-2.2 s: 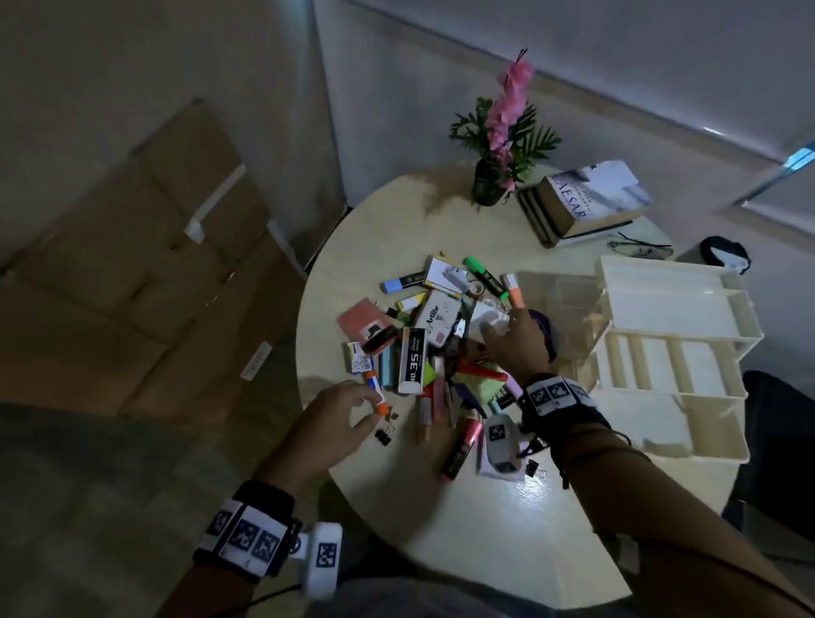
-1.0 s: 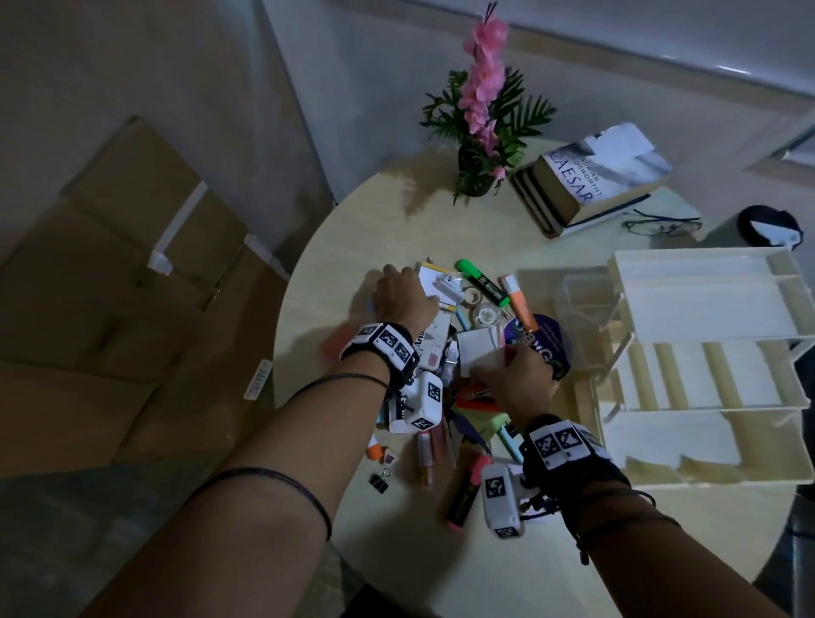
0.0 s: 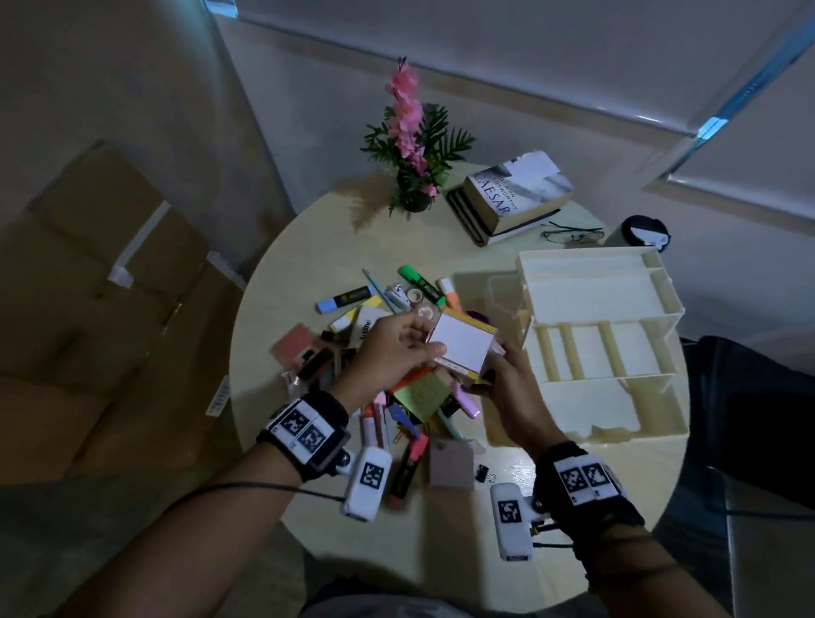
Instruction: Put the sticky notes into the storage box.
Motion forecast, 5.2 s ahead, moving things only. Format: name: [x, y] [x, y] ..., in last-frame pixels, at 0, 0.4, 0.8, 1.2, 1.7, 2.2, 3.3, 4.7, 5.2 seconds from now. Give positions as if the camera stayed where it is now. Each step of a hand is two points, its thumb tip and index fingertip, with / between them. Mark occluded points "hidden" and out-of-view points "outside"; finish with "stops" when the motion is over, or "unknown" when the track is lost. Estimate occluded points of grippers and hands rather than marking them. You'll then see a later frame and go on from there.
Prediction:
white sticky note pad with yellow backing: [462, 342] [542, 409] [558, 407] [533, 398] stops
green square sticky note pad: [422, 395] [422, 395] [422, 395] [422, 395] [422, 395] [425, 398] [444, 402] [545, 439] [564, 429]
salmon-pink note pad with black label: [301, 350] [301, 350] [301, 350] [301, 350] [301, 350] [301, 350] [307, 339] [545, 481] [563, 471]
pale lilac sticky note pad: [451, 463] [451, 463] [451, 463] [451, 463] [451, 463] [451, 463] [451, 463] [454, 463] [488, 448]
left hand: [441, 347]/[433, 334] [517, 418]/[504, 402] [534, 428]/[520, 438] [532, 432]/[521, 447] [494, 446]/[493, 438] [373, 411]/[378, 410] [332, 366]/[303, 339] [440, 495]/[440, 447] [491, 492]/[482, 426]
right hand: [487, 346]/[474, 337] [550, 413]/[542, 408] [560, 402]/[576, 425] [536, 399]/[550, 408] [542, 405]/[565, 424] [428, 418]/[452, 392] [445, 410]/[452, 412] [559, 444]/[561, 421] [580, 433]/[587, 419]

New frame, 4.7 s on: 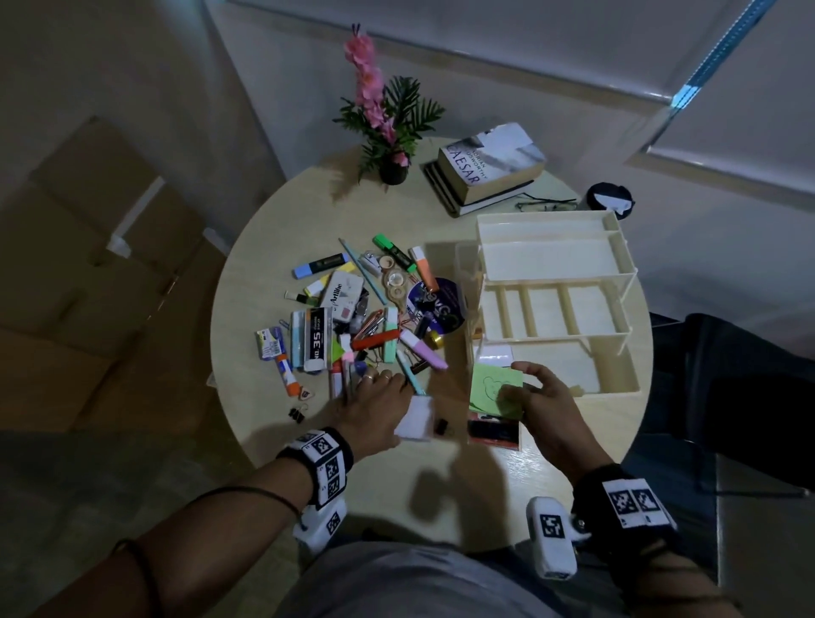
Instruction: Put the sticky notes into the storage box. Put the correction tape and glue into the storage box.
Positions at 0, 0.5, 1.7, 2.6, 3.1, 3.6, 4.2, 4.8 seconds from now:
green square sticky note pad: [495, 391] [517, 384] hidden hidden hidden hidden hidden hidden
salmon-pink note pad with black label: [493, 429] [512, 421] [494, 380] stops
pale lilac sticky note pad: [415, 417] [437, 397] [486, 356] [490, 356] stops
black and white No. 35 staple box: [316, 339] [316, 339] [316, 339] [315, 333] [300, 330] [282, 344] [395, 348] [434, 365]
small lime green sticky notes: [336, 348] [336, 348] [336, 348] [336, 348] [330, 347] [330, 346] [505, 360] [490, 347]
left hand: [397, 442]/[400, 399] [435, 432]/[432, 375] [484, 407]/[473, 406] [320, 354]/[296, 344] [311, 352]/[298, 363] [288, 367]/[281, 365] [399, 372]/[382, 366] [449, 390]/[421, 391]
right hand: [505, 394]/[510, 373] [527, 385]/[536, 373] [501, 348]/[510, 358] [449, 367]/[462, 377] [333, 359]/[340, 346] [336, 360]/[336, 340] [512, 366]/[505, 368] [510, 351]/[508, 350]

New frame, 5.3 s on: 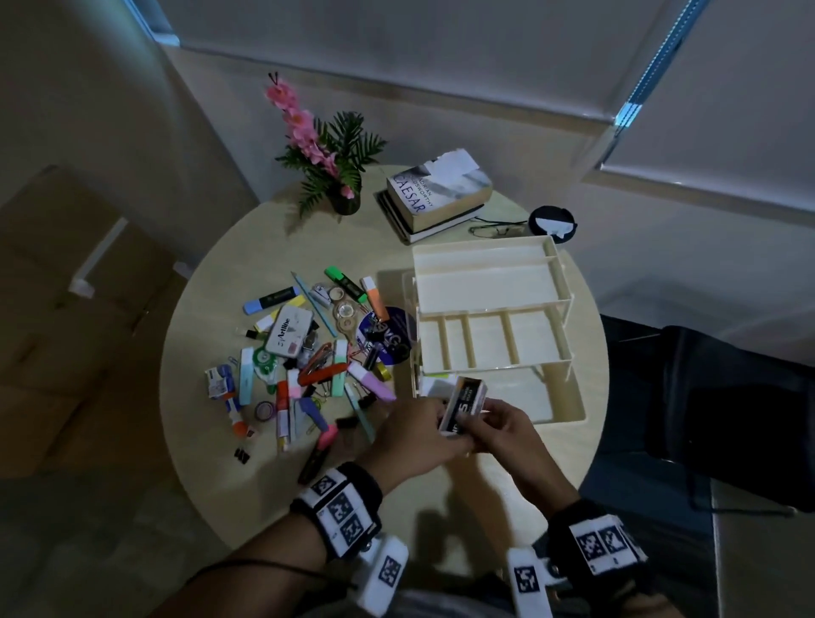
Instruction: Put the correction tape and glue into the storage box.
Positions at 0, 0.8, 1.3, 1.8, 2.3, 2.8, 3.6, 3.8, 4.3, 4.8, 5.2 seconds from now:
black and white No. 35 staple box: [462, 405] [481, 385] [475, 389] stops
white Artline stamp pad: [289, 330] [289, 330] [289, 330] [289, 330] [286, 322] [290, 315] [315, 337] [334, 364] [534, 411] [523, 388] [523, 379]
small blue and white eraser: [219, 381] [219, 381] [219, 381] [219, 381] [219, 381] [219, 381] [214, 377] [244, 367] [444, 361] [492, 348] [492, 343]
left hand: [475, 437]/[453, 437] [451, 441]/[445, 425] [405, 435]/[406, 423] [280, 437]/[286, 432] [227, 446]/[229, 439] [225, 422]/[231, 410] [219, 393]/[204, 378] [251, 383]/[237, 366] [442, 383]/[441, 363] [484, 367]/[495, 360] [502, 394]/[504, 362]
right hand: [462, 411]/[456, 412] [477, 399]/[482, 400] [476, 400]/[489, 399] [294, 354]/[313, 349] [257, 343]/[304, 323] [258, 334]/[315, 314] [307, 351]/[318, 363] [336, 377]/[341, 377] [544, 420]/[550, 413] [544, 387]/[551, 405] [500, 407]/[507, 402]

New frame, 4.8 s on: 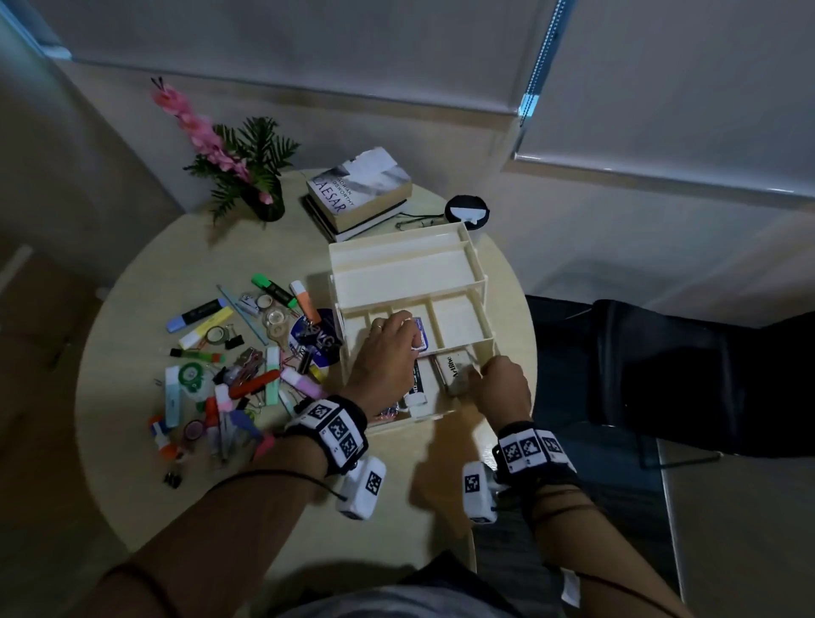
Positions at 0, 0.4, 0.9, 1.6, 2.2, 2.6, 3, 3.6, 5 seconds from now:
small blue and white eraser: [415, 335] [415, 331] [411, 315] stops
blue stapler: [247, 422] [247, 422] [247, 422] [247, 422] [241, 420] [230, 414] [255, 425] [300, 414] [442, 368]
red stapler: [253, 384] [253, 384] [253, 384] [253, 384] [253, 384] [253, 384] [262, 380] [273, 370] [384, 411]
left hand: [409, 355]/[416, 347] [428, 378]/[428, 347] [408, 375]/[410, 330] [278, 457]/[280, 457] [187, 457]/[178, 453] [169, 445]/[168, 442] [225, 412]/[230, 381] [252, 384]/[250, 367] [389, 420]/[381, 409]
right hand: [472, 368]/[480, 384] [431, 393]/[441, 388] [437, 381]/[451, 371] [350, 432]/[344, 434] [216, 442]/[227, 430] [182, 430]/[217, 412] [222, 416]/[239, 439] [288, 410]/[283, 419] [434, 366]/[441, 371]

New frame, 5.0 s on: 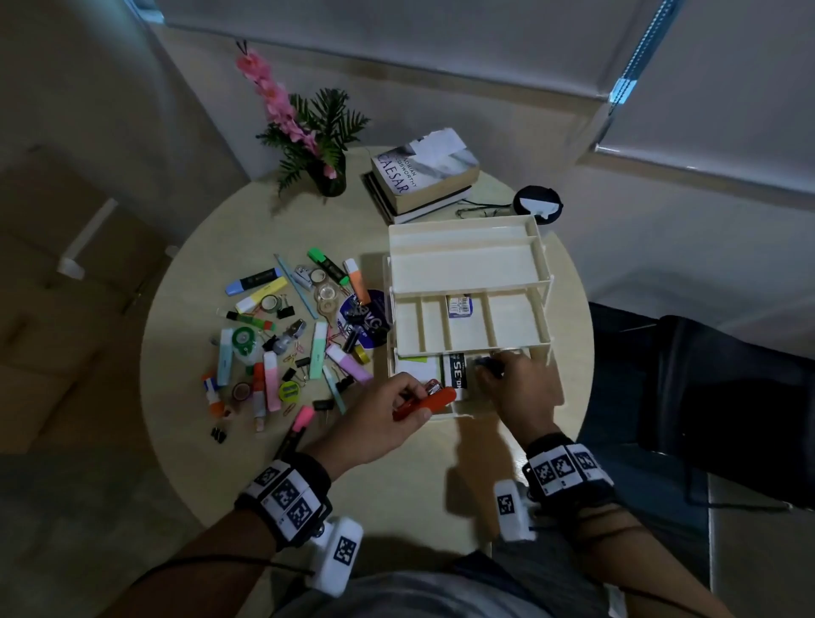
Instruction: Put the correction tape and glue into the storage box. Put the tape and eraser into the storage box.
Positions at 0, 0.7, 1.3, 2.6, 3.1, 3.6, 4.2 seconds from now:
red stapler: [427, 403] [442, 391] [518, 372] [489, 365] stops
left hand: [431, 413]/[424, 401] [445, 398]/[440, 391] [478, 394]/[473, 386] [337, 395]/[349, 386] [249, 406]/[257, 402] [234, 406]/[245, 398] [215, 369]/[231, 341]
right hand: [482, 364]/[488, 370] [495, 372]/[491, 363] [525, 371]/[523, 366] [405, 376]/[402, 374] [330, 385]/[326, 382] [300, 350]/[274, 330] [296, 346]/[296, 339]

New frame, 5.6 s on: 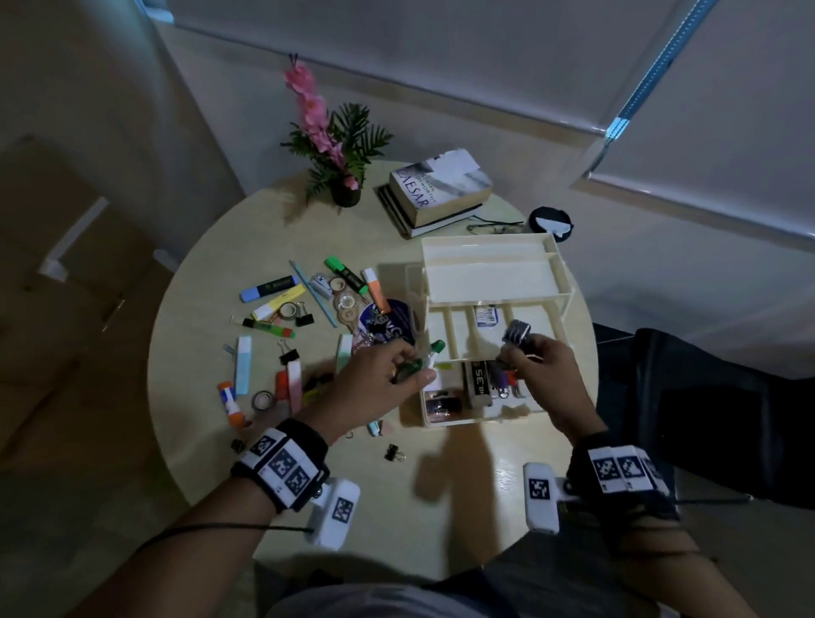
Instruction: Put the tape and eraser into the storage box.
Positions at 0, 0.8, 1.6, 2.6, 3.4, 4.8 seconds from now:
small clear glue bottle: [516, 336] [507, 327] [502, 322] stops
green correction tape dispenser: [416, 363] [458, 386] [519, 399] [529, 370] [523, 376] [523, 376]
clear tan correction tape dispenser: [345, 306] [345, 306] [345, 306] [345, 306] [345, 306] [324, 368]
left hand: [430, 370]/[416, 362] [484, 392]/[454, 388] [541, 399]/[528, 400] [474, 401]/[476, 401] [291, 410]/[295, 404] [292, 366]/[295, 347]
right hand: [509, 346]/[505, 352] [513, 316]/[514, 325] [559, 418]/[557, 401] [526, 392]/[538, 391] [371, 357]/[380, 365] [319, 385]/[317, 367]

